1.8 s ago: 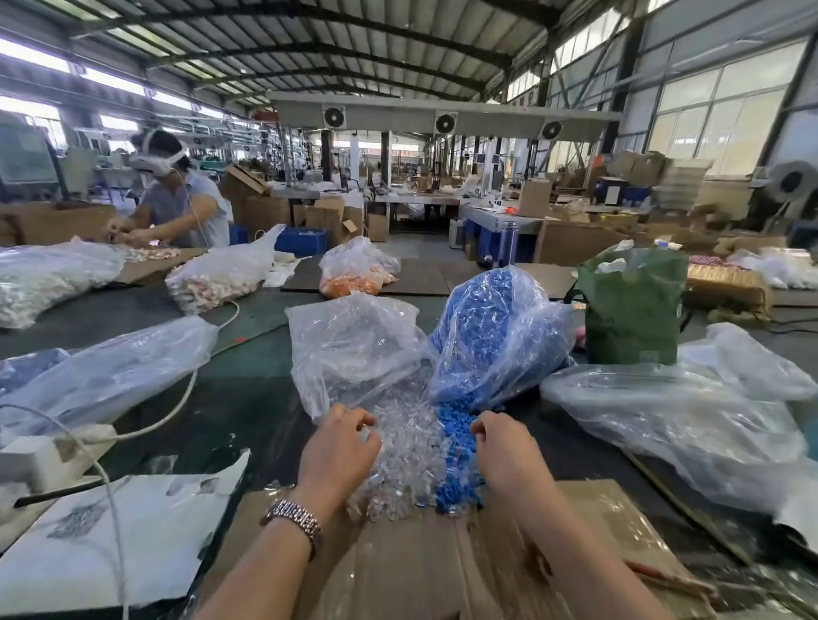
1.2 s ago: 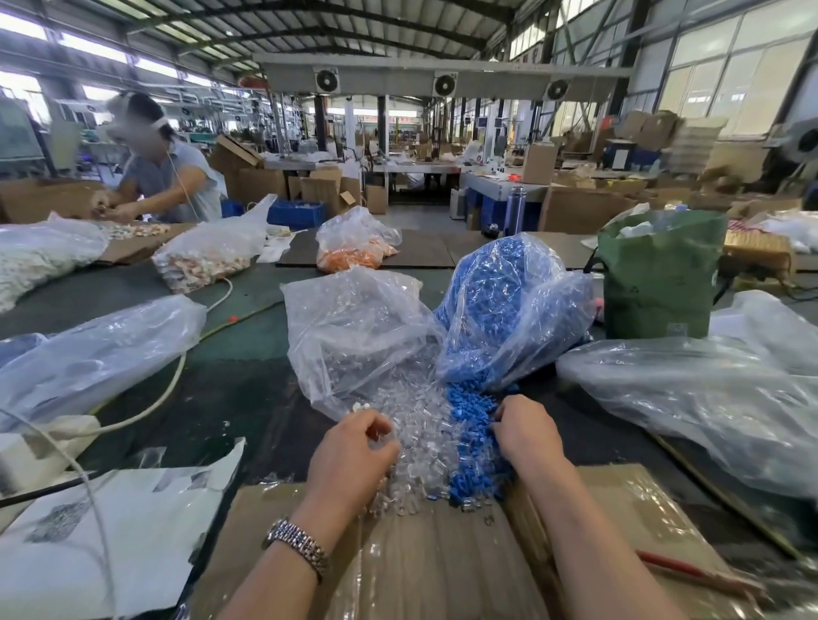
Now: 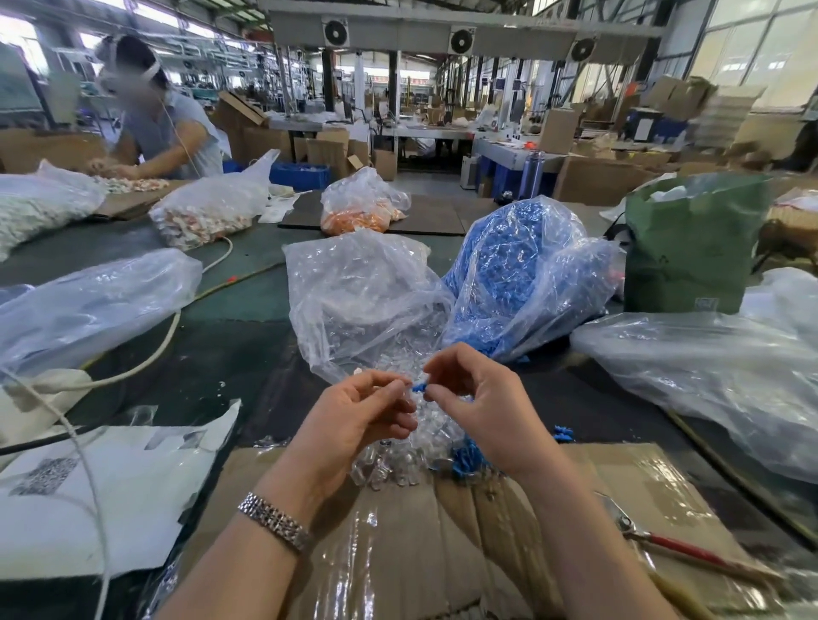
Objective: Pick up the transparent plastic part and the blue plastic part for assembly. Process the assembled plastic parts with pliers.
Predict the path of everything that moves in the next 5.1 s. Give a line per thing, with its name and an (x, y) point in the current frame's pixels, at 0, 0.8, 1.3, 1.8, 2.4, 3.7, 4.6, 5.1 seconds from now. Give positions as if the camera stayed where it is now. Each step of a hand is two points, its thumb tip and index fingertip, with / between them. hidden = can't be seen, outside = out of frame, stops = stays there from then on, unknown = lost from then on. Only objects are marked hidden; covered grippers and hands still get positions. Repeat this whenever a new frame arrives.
red and yellow handled pliers: (652, 543) (652, 543) (652, 543) (674, 584) (484, 426) (438, 387) (492, 393) (497, 395)
small blue plastic part: (419, 386) (424, 404) (416, 395) (414, 389) (401, 374) (410, 355) (214, 408) (214, 408)
small clear plastic part: (408, 387) (411, 405) (403, 393) (396, 385) (388, 372) hidden hidden hidden
left hand: (399, 387)/(410, 387) (415, 416)/(420, 399) (399, 401)/(409, 391) (393, 397)/(403, 386) (391, 385)/(397, 370) (400, 371)/(406, 355) (298, 382)/(315, 370) (343, 403)/(348, 386)
right hand: (427, 390)/(427, 377) (424, 404)/(415, 396) (541, 497)/(555, 462) (573, 491)/(588, 483) (449, 447)/(487, 415) (412, 401)/(418, 427) (478, 408)/(512, 408) (480, 401)/(517, 398)

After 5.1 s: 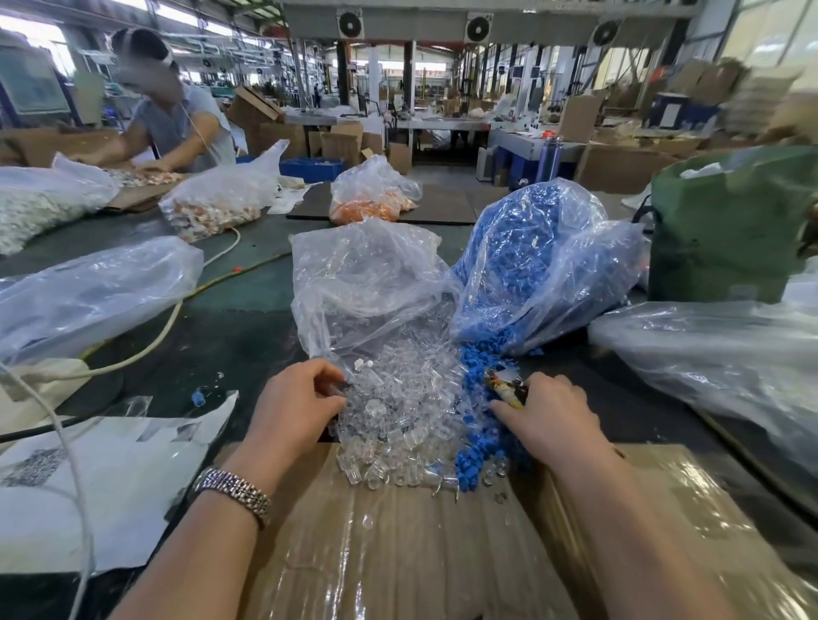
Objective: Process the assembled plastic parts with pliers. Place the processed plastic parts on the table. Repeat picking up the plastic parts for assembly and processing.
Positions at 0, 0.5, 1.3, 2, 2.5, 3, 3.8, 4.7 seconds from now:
red and yellow handled pliers: (506, 390) (597, 449) (597, 449) (597, 449) (508, 393) (507, 356) (438, 387) (481, 365)
small blue plastic part: hidden hidden hidden (428, 390) (425, 382) (405, 365) (398, 358) (299, 356)
small clear plastic part: hidden (366, 368) (424, 382) (419, 386) (415, 383) (398, 364) hidden hidden
left hand: (342, 396)/(347, 379) (361, 379)/(365, 362) (413, 394)/(423, 380) (421, 400)/(435, 385) (417, 391)/(425, 377) (400, 375)/(410, 361) (395, 365)/(402, 347) (298, 359)/(297, 349)
right hand: (489, 397)/(530, 394) (437, 421)/(472, 418) (449, 374)/(449, 367) (430, 387)/(430, 385) (488, 417)/(534, 391) (504, 384)/(514, 398) (428, 409)/(433, 435) (458, 384)/(487, 401)

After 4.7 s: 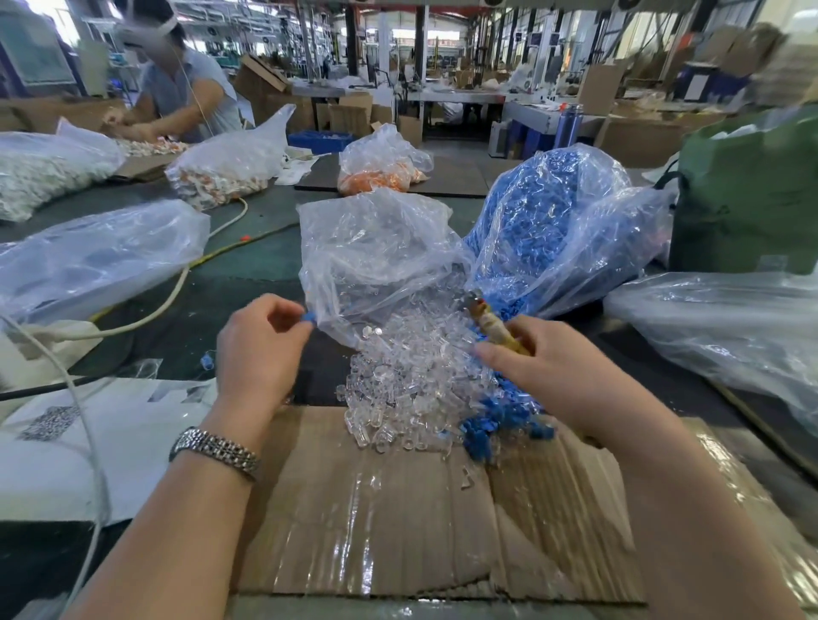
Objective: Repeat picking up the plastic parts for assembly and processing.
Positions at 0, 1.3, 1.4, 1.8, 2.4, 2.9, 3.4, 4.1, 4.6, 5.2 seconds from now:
red and yellow handled pliers: (495, 329) (557, 442) (557, 442) (557, 442) (557, 442) (557, 442) (523, 360) (480, 344) (449, 358) (521, 327)
small blue plastic part: (308, 316) (284, 295) stops
small blue plastic part: hidden hidden hidden (446, 352) (438, 355) (439, 355) (426, 338) (409, 312) (418, 327) (298, 347)
small clear plastic part: hidden (413, 359) (420, 356) (431, 358) (425, 348) (427, 351) (414, 339) (398, 317) hidden hidden
left hand: (306, 323)/(306, 313) (403, 362)/(408, 353) (408, 360)/(417, 353) (418, 374)/(428, 357) (430, 371)/(438, 353) (426, 370)/(437, 355) (413, 354)/(420, 342) (400, 330)/(408, 315) (414, 340)/(417, 324) (291, 336)/(295, 315)
right hand: (470, 348)/(500, 367) (488, 352)/(494, 356) (484, 334)/(471, 337) (453, 347)/(441, 341) (441, 355)/(438, 353) (440, 355)/(436, 346) (515, 376)/(549, 376) (461, 373)/(466, 392) (428, 379)/(439, 409) (497, 339)/(530, 371)

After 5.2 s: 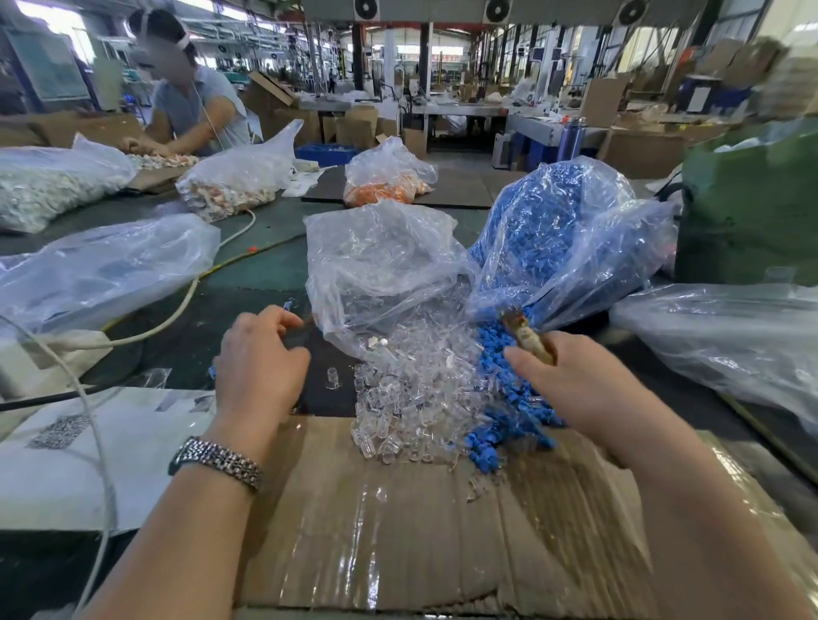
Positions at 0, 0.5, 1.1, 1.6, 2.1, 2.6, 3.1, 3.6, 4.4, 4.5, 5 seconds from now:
red and yellow handled pliers: (527, 339) (525, 373) (585, 474) (585, 474) (585, 474) (531, 376) (537, 362) (473, 356) (452, 363) (454, 357) (534, 369)
small blue plastic part: (305, 358) (231, 369) (231, 369) (231, 369) (231, 369) (231, 369) (231, 369) (231, 369) (231, 369) (231, 369) hidden
small blue plastic part: hidden hidden hidden hidden (441, 365) (435, 358) (415, 337) (410, 324) (422, 334) (382, 341) (223, 368)
small clear plastic part: hidden hidden (395, 352) (417, 352) (429, 360) (424, 357) (407, 338) (402, 327) hidden hidden hidden
left hand: (298, 346)/(302, 325) (338, 361)/(344, 360) (389, 358)/(397, 345) (414, 366)/(427, 356) (426, 381)/(437, 367) (423, 373)/(434, 356) (407, 354)/(416, 339) (407, 342)/(415, 324) (420, 345)/(425, 325) (409, 335)/(413, 315) (311, 368)/(327, 359)
right hand: (503, 350)/(536, 382) (507, 385)/(549, 374) (500, 436)/(509, 429) (482, 360)/(471, 362) (446, 360)/(441, 360) (518, 385)/(552, 370) (531, 383)/(554, 397) (466, 370)/(473, 399) (425, 366)/(450, 396) (436, 364)/(452, 394) (518, 382)/(559, 376)

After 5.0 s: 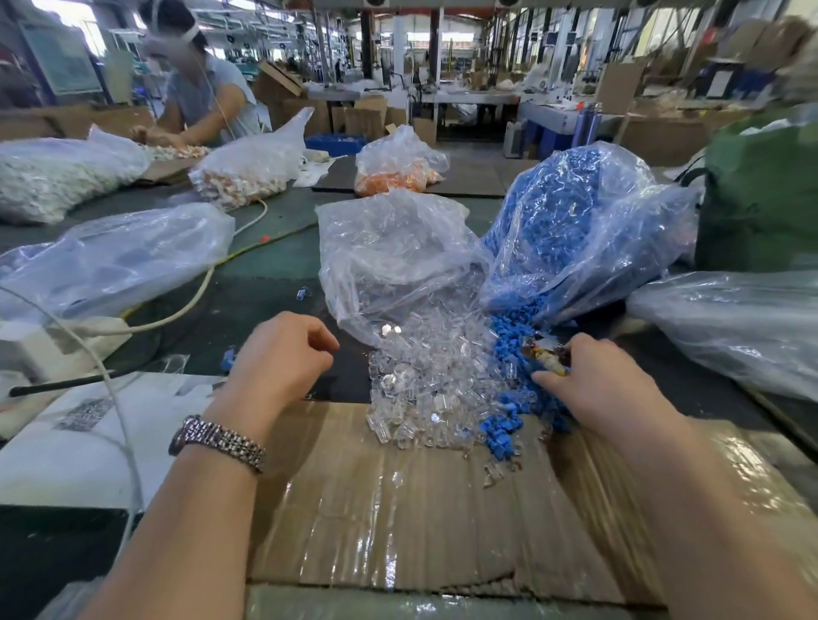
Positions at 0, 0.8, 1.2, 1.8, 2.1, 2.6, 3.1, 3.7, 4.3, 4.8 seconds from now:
red and yellow handled pliers: (547, 359) (590, 440) (590, 440) (590, 440) (590, 440) (590, 440) (556, 325) (479, 355) (517, 334) (543, 357)
small blue plastic part: hidden hidden hidden (489, 328) (466, 340) (461, 341) (441, 324) (450, 322) (365, 310) (264, 345)
small clear plastic part: hidden hidden (399, 344) (440, 345) (450, 343) (443, 342) (427, 327) hidden hidden hidden
left hand: (324, 357)/(340, 348) (376, 352)/(377, 345) (400, 360)/(400, 342) (436, 352)/(445, 343) (443, 350)/(457, 342) (442, 355)/(455, 339) (428, 341)/(438, 325) (441, 337)/(444, 318) (363, 318)/(363, 305) (349, 364)/(360, 341)
right hand: (530, 373)/(572, 367) (517, 387)/(527, 371) (503, 417)/(505, 411) (491, 329)/(489, 322) (465, 340)/(464, 333) (499, 329)/(517, 317) (549, 342)/(569, 369) (458, 376)/(472, 398) (480, 337)/(500, 365) (522, 373)/(564, 362)

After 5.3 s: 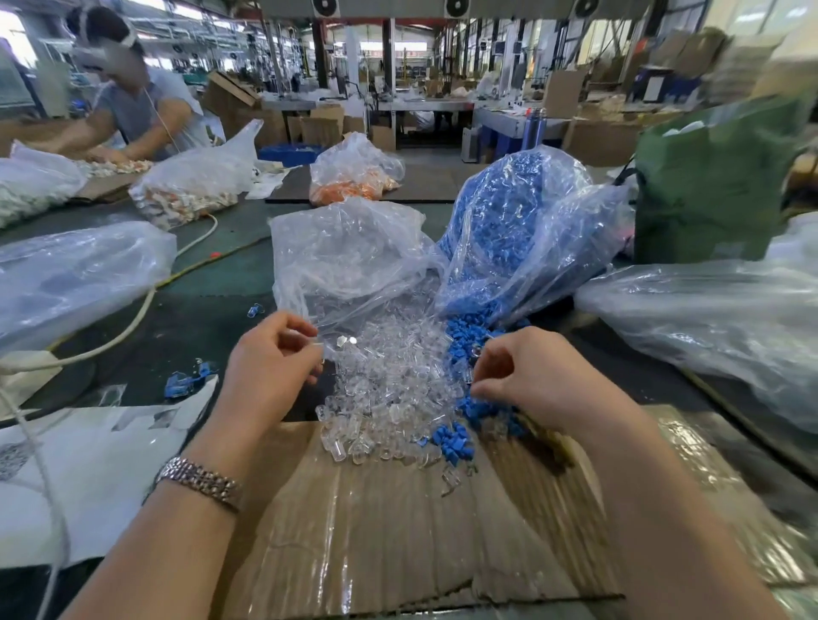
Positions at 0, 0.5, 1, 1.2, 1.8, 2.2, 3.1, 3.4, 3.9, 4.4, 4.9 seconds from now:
red and yellow handled pliers: (550, 441) (550, 441) (550, 441) (550, 441) (499, 353) (498, 357) (417, 369) (408, 359) (501, 358) (491, 363) (477, 354)
small blue plastic part: hidden hidden (403, 362) (401, 363) (397, 352) (389, 343) (385, 339) (369, 332) (230, 358) stops
small clear plastic part: (317, 345) (376, 348) (394, 363) (395, 362) (388, 352) (380, 344) hidden hidden hidden hidden hidden
left hand: (317, 346)/(318, 337) (366, 358)/(376, 347) (389, 364)/(407, 359) (395, 376)/(406, 358) (388, 364)/(400, 353) (380, 361)/(392, 346) (386, 352)/(391, 331) (369, 346)/(375, 326) (327, 394)/(322, 398) (347, 404)/(333, 404) (357, 369)/(357, 355)
right hand: (465, 392)/(480, 389) (455, 364)/(450, 362) (408, 357)/(411, 359) (407, 357)/(408, 361) (464, 357)/(497, 334) (495, 375)/(522, 382) (394, 382)/(413, 422) (386, 364)/(404, 416) (485, 373)/(525, 368) (470, 373)/(495, 359) (473, 387)/(478, 385)

